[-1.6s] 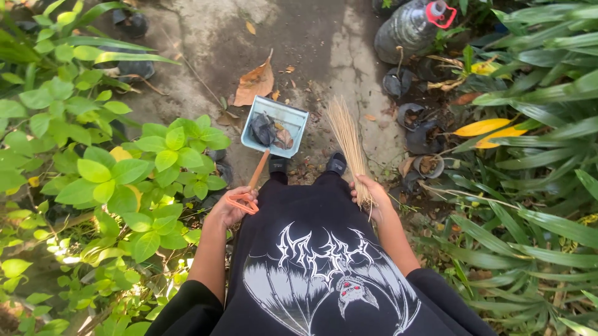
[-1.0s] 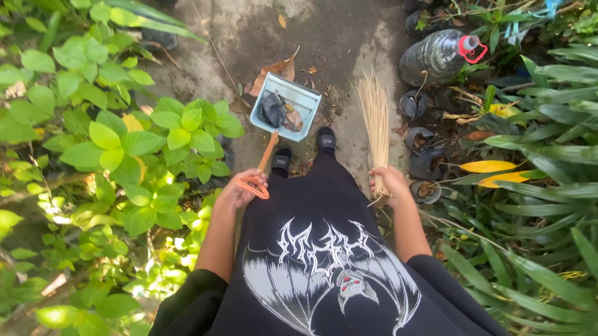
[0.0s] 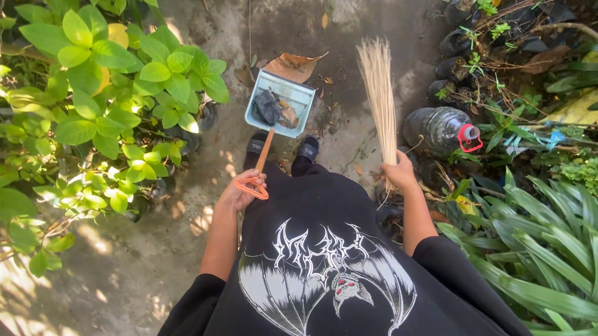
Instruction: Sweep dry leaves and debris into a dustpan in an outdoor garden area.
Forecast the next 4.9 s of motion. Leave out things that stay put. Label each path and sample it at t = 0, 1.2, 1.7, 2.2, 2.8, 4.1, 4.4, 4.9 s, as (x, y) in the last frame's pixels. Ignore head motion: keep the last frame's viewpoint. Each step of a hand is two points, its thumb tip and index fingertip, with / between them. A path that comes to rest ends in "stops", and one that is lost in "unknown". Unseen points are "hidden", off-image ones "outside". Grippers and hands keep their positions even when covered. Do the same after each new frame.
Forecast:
light blue dustpan with orange handle: (278, 106) (319, 124) (307, 120) (302, 122) (286, 133) (276, 138) (276, 137) (272, 135)
straw hand broom: (382, 110) (396, 122) (364, 132) (362, 141) (358, 132) (325, 159) (329, 134) (333, 130)
left hand: (256, 170)/(256, 172) (299, 159)/(300, 165) (293, 159)/(294, 164) (286, 157)/(286, 161) (269, 166)/(269, 169) (261, 177)/(263, 180) (260, 177)/(263, 180) (247, 187)/(252, 186)
right hand: (382, 166)/(389, 151) (408, 181)/(409, 160) (400, 185)/(395, 164) (404, 191)/(395, 170) (385, 184)/(385, 163) (381, 196)/(366, 177) (381, 184)/(370, 163) (387, 188)/(376, 162)

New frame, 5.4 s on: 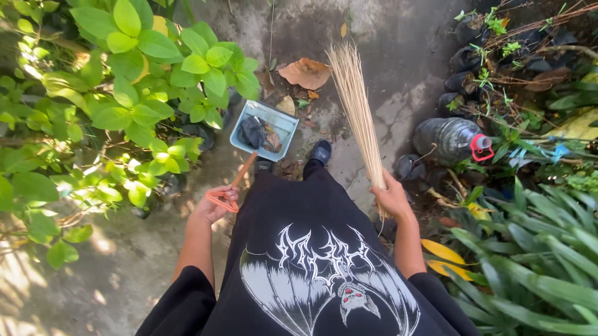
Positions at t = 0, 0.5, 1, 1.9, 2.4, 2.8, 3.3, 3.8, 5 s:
light blue dustpan with orange handle: (263, 133) (222, 145) (217, 142) (226, 168) (213, 195) (197, 202) (192, 197) (194, 193) (188, 194)
straw hand broom: (360, 121) (292, 147) (270, 171) (301, 183) (282, 191) (245, 216) (256, 208) (247, 210) (242, 209)
pale yellow dry leaf: (286, 105) (286, 105) (286, 105) (286, 105) (286, 105) (221, 168) (215, 173) (215, 173) (191, 178)
left hand: (228, 185)/(232, 187) (195, 184)/(196, 187) (185, 166)/(188, 167) (189, 215)/(191, 219) (185, 228)/(186, 230) (177, 224)/(181, 223) (174, 211)/(178, 210) (176, 205)/(179, 205) (171, 206)/(173, 208)
right hand: (372, 189)/(372, 169) (302, 215)/(309, 193) (295, 231)/(297, 207) (319, 240)/(321, 219) (292, 250)/(295, 232) (268, 266)/(269, 250) (269, 271)/(275, 249) (265, 258)/(268, 243) (266, 268)/(270, 242)

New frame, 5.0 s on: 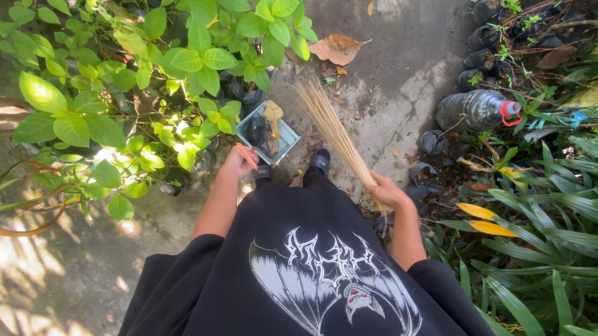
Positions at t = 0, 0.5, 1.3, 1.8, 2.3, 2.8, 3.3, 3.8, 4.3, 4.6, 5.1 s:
light blue dustpan with orange handle: (267, 133) (264, 135) (264, 136) (266, 137) (266, 138) (266, 139) (267, 139) (267, 139) (270, 140) (271, 141) (284, 139)
straw hand broom: (336, 135) (315, 154) (323, 153) (299, 159) (322, 137) (322, 152) (311, 166) (309, 154) (323, 141) (302, 166) (369, 141)
pale yellow dry leaf: (273, 115) (267, 117) (267, 118) (267, 119) (267, 124) (264, 124) (264, 124) (266, 122) (269, 126) (268, 127) (284, 124)
left hand: (250, 146)/(252, 148) (249, 148)/(252, 149) (246, 152)/(253, 150) (247, 153)/(253, 153) (247, 156)/(253, 154) (245, 157)/(249, 158) (247, 157)/(253, 155) (249, 157)/(254, 156) (249, 158)/(253, 160) (252, 160)/(257, 160) (266, 164)/(267, 168)
right hand: (366, 190)/(363, 169) (364, 203)/(354, 179) (369, 206)/(358, 180) (341, 196)/(331, 180) (351, 190)/(348, 175) (367, 201)/(358, 178) (359, 207)/(347, 188) (344, 195)/(338, 177) (356, 197)/(352, 177) (349, 202)/(339, 184) (389, 208)/(389, 184)

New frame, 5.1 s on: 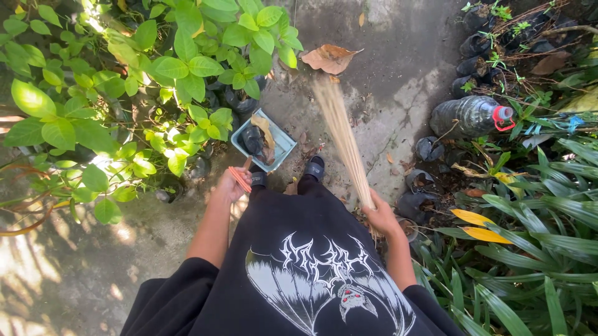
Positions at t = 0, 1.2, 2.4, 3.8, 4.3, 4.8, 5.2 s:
light blue dustpan with orange handle: (263, 142) (295, 87) (306, 77) (310, 83) stops
straw hand broom: (344, 142) (365, 63) (362, 47) (351, 62) (382, 44) (349, 69) (372, 50)
pale yellow dry leaf: (262, 127) (287, 73) (290, 65) (290, 71) (289, 73) (285, 75) (286, 69)
grey-brown dry leaf: hidden hidden hidden hidden hidden (298, 58) (301, 43)
left hand: (245, 167)/(246, 171) (294, 124)/(302, 127) (319, 101)/(322, 102) (322, 108)/(325, 109) stops
right hand: (363, 209)/(365, 186) (378, 135)/(384, 114) (428, 51)/(408, 46) (406, 69)/(394, 64) (454, 44)/(430, 35) (410, 69)/(391, 58) (453, 41)/(427, 33)

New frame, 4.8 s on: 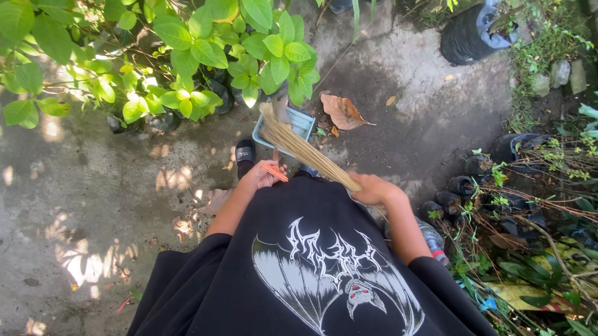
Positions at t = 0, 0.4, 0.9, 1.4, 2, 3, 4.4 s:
light blue dustpan with orange handle: (282, 130) (282, 129) (283, 127) (287, 127) (298, 127) (303, 132) (301, 134)
straw hand broom: (308, 154) (330, 157) (313, 149) (364, 162) (416, 151) (365, 170) (369, 147)
pale yellow dry leaf: (267, 111) (271, 106) (273, 105) (282, 106) (299, 107) (303, 110) (301, 113)
grey-brown dry leaf: (281, 108) (283, 103) (283, 99) (293, 103) (307, 106) (313, 111) (310, 117)
right hand: (353, 194)/(349, 171) (391, 204)/(382, 178) (356, 189)/(351, 167) (409, 225)/(400, 197) (414, 214)/(415, 197) (407, 226)/(396, 200) (382, 192)/(378, 180)

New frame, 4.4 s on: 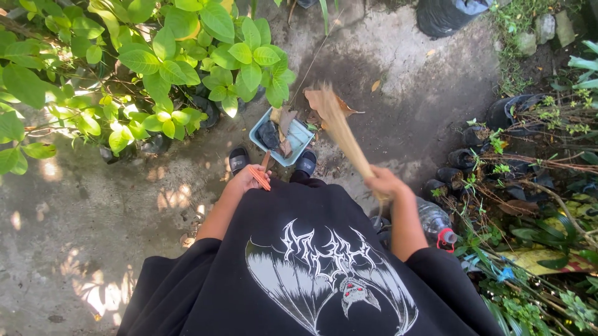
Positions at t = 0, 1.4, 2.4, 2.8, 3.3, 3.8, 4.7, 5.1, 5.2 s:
straw hand broom: (348, 140) (366, 152) (347, 143) (384, 152) (359, 128) (329, 156) (345, 150) (321, 152) (314, 159)
large orange-brown dry leaf: (322, 103) (322, 103) (312, 111) (353, 112) (399, 120) stops
grey-brown dry leaf: (287, 119) (290, 113) (291, 106) (293, 105) (292, 105) (290, 109) (287, 115) stops
right hand: (366, 184)/(363, 172) (378, 192)/(376, 181) (378, 195)/(373, 176) (386, 197)/(393, 190) (365, 188)/(373, 171) (380, 202)/(368, 182) (389, 206)/(380, 181) (354, 193)/(349, 181) (359, 200)/(349, 184)

